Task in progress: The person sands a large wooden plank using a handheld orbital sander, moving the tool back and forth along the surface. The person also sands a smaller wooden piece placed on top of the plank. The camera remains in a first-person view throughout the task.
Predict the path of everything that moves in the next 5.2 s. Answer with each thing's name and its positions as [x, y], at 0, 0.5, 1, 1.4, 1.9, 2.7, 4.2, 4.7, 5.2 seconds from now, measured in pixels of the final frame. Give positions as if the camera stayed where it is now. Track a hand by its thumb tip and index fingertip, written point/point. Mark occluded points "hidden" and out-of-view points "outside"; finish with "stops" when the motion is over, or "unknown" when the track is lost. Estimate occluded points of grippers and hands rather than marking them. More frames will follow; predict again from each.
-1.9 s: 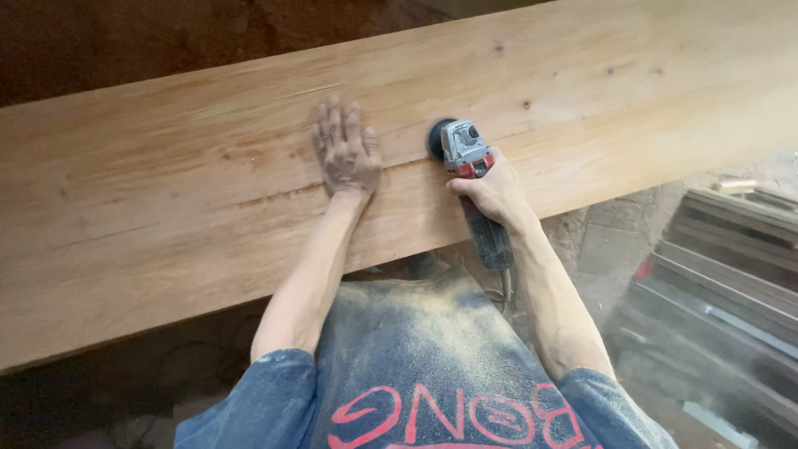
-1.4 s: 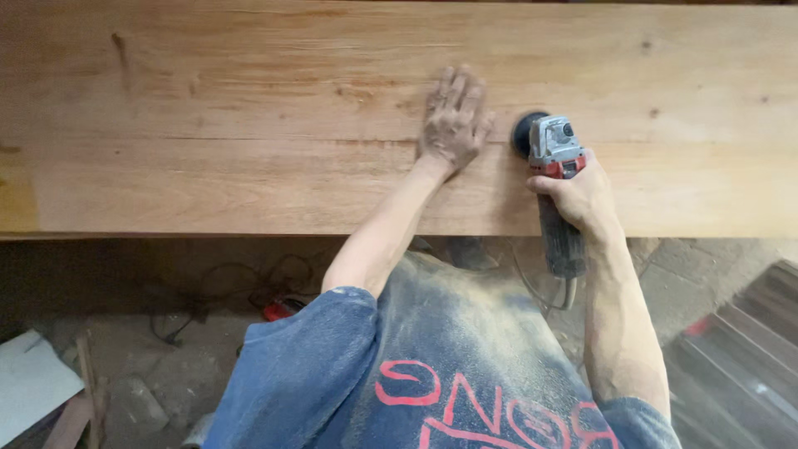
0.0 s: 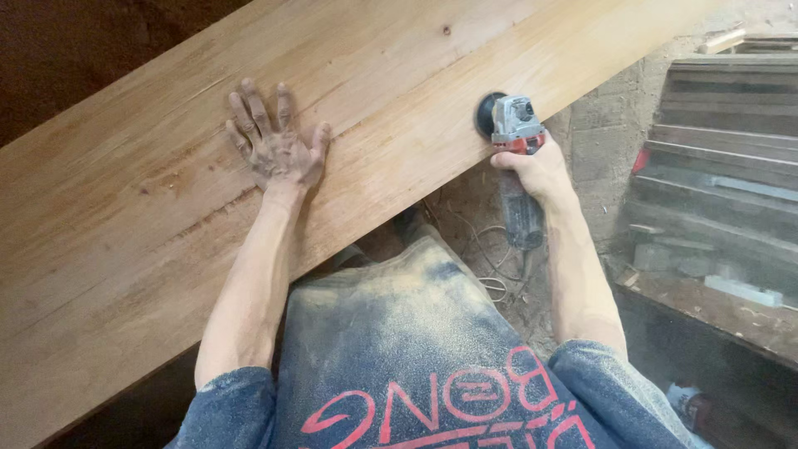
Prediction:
gray and red handheld sander: [517, 155] [442, 183] [423, 166] [552, 90] [387, 103] [325, 59] [438, 227] [544, 154] [441, 208]
left hand: [327, 130]/[280, 82] [325, 128]/[281, 82] [327, 130]/[286, 84] [329, 134]/[286, 90] [321, 125]/[283, 91] [322, 138]/[282, 102] [356, 136]/[324, 93] [363, 150]/[328, 104] [363, 146]/[328, 106]
right hand: [493, 163]/[510, 138] [426, 205]/[454, 160] [413, 187]/[437, 142] [529, 100]/[542, 79] [380, 123]/[403, 82] [314, 83]/[334, 38] [425, 248]/[445, 201] [526, 160]/[551, 137] [438, 226]/[452, 180]

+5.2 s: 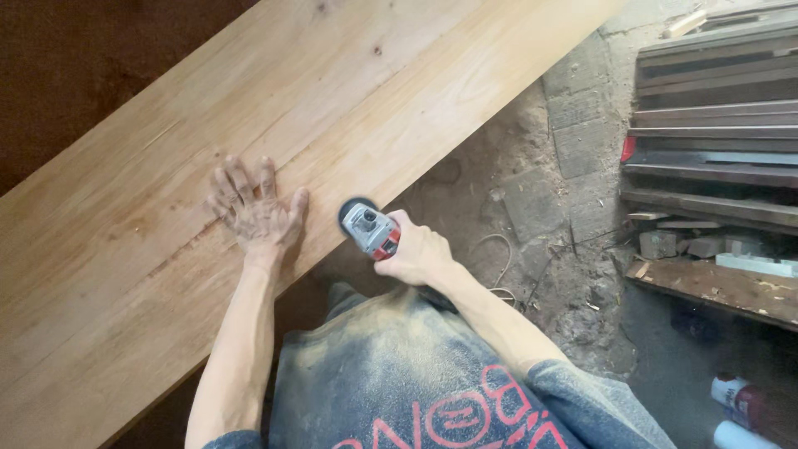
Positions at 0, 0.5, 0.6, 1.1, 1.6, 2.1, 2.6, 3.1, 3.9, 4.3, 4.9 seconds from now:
gray and red handheld sander: [385, 246] [523, 137] [525, 136] [384, 241] [433, 227] [387, 205] [420, 139] [427, 99] [375, 228] [338, 300] [434, 226]
left hand: [305, 194]/[267, 161] [306, 196]/[268, 162] [305, 199]/[266, 165] [289, 197]/[270, 166] [285, 205]/[269, 174] [284, 210]/[254, 178] [291, 208]/[258, 175] [290, 211]/[255, 179] [267, 229]/[248, 198] [247, 240]/[226, 212] [257, 242]/[219, 214]
right hand: [381, 265]/[395, 216] [502, 147]/[518, 125] [499, 145]/[513, 125] [375, 266]/[390, 217] [413, 242]/[435, 207] [373, 230]/[395, 186] [402, 155]/[420, 124] [413, 119]/[431, 80] [357, 251]/[371, 213] [327, 326]/[342, 266] [416, 241]/[440, 209]

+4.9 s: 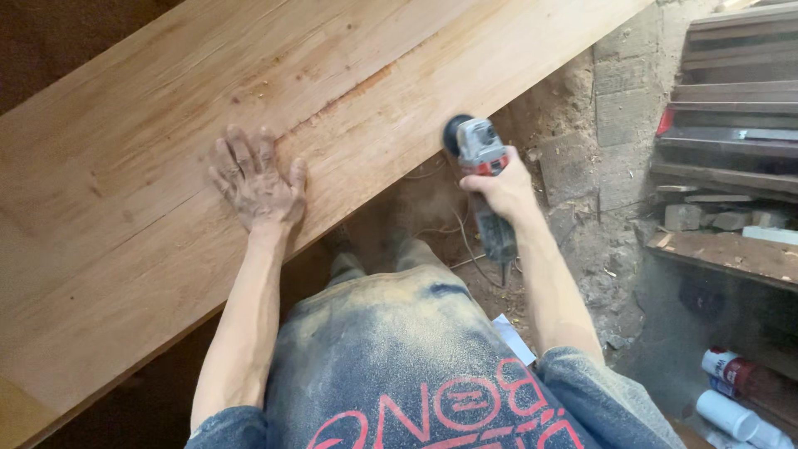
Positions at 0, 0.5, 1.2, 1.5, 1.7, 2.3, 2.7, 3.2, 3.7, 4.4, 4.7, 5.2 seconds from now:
gray and red handheld sander: [485, 172] [401, 201] [510, 136] [421, 173] [375, 200] [399, 185] [509, 133] [332, 204] [473, 129] [343, 176] [377, 151] [499, 92]
left hand: [301, 165]/[263, 128] [298, 165]/[266, 128] [284, 169]/[258, 133] [284, 157]/[261, 125] [277, 162]/[261, 134] [280, 201]/[240, 179] [280, 211]/[237, 185] [280, 192]/[239, 172] [286, 202]/[240, 182] [292, 184]/[249, 167] [287, 191]/[240, 171] [263, 210]/[219, 186]
right hand: [466, 185]/[492, 156] [393, 221]/[411, 176] [487, 147]/[511, 120] [404, 192]/[424, 152] [362, 225]/[379, 178] [385, 207]/[405, 163] [487, 146]/[494, 123] [327, 229]/[337, 177] [452, 146]/[466, 113] [337, 198]/[352, 151] [366, 172]/[385, 128] [482, 106]/[487, 85]

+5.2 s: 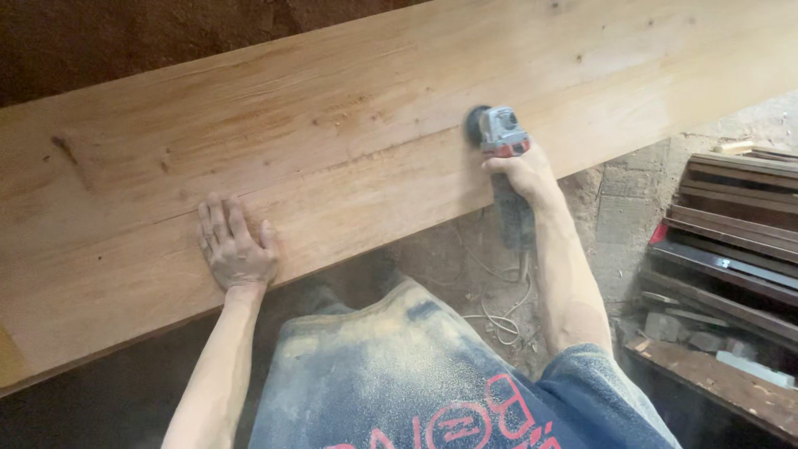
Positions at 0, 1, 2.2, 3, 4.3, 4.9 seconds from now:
gray and red handheld sander: [505, 158] [318, 184] [471, 154] [350, 227] [415, 221] [424, 195]
left hand: [267, 226]/[230, 196] [266, 184]/[233, 161] [275, 199]/[248, 169] [249, 213]/[231, 189] [243, 227]/[201, 196] [243, 223]/[195, 193]
right hand: [488, 168]/[494, 151] [305, 202]/[329, 170] [453, 160]/[476, 140] [333, 246]/[358, 202] [398, 234]/[423, 206] [404, 202]/[426, 182]

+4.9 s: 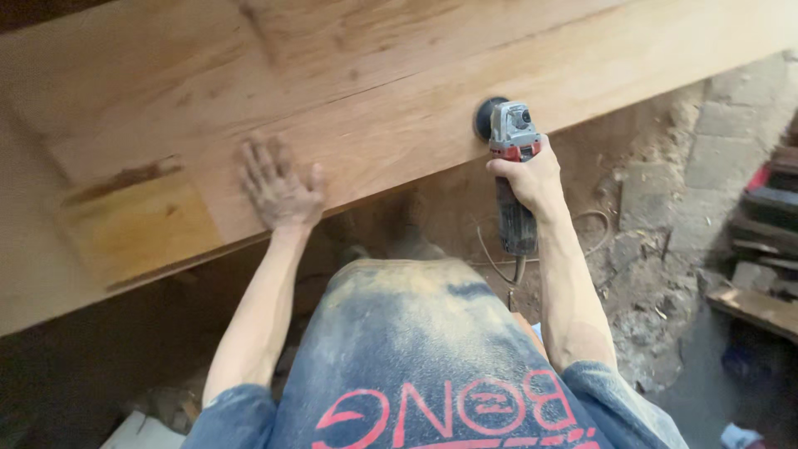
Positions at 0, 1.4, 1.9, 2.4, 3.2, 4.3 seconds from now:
gray and red handheld sander: [515, 160] [385, 149] [454, 133] [476, 139] [539, 149] [358, 205]
left hand: [317, 170]/[274, 135] [324, 164]/[290, 138] [327, 165]/[290, 138] [333, 166]/[294, 136] [293, 178]/[260, 146] [271, 195]/[232, 167]
right hand: [492, 166]/[518, 144] [370, 169]/[397, 127] [436, 148]/[465, 112] [454, 153]/[480, 124] [518, 156]/[544, 135] [340, 225]/[369, 187]

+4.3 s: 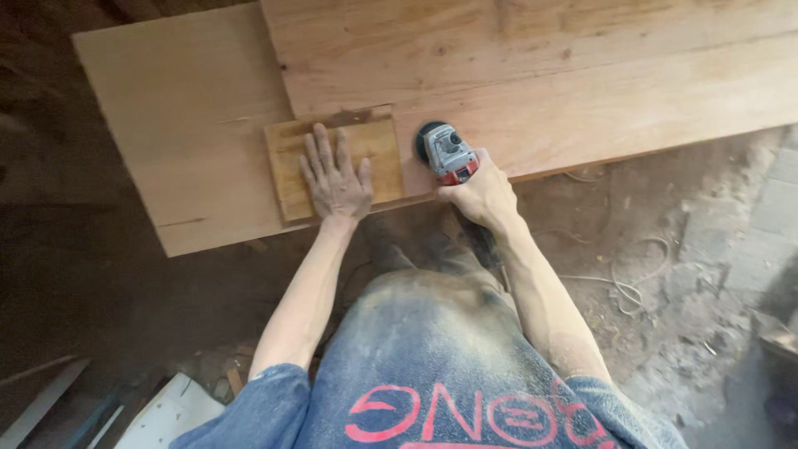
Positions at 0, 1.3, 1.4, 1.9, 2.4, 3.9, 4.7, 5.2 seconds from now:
gray and red handheld sander: [459, 178] [546, 184] [498, 190] [600, 161] [582, 164] [463, 217] [483, 202] [433, 210]
left hand: [367, 162]/[338, 129] [381, 162]/[342, 126] [380, 160]/[341, 126] [381, 161]/[344, 122] [384, 165]/[347, 123] [353, 151]/[341, 123] [358, 163]/[341, 139] [357, 162]/[342, 143]
right hand: [442, 195]/[469, 163] [528, 195]/[555, 173] [486, 207]/[511, 180] [579, 171]/[604, 153] [559, 169]/[570, 154] [446, 229]/[469, 198] [463, 212]/[485, 187] [420, 229]/[447, 188]

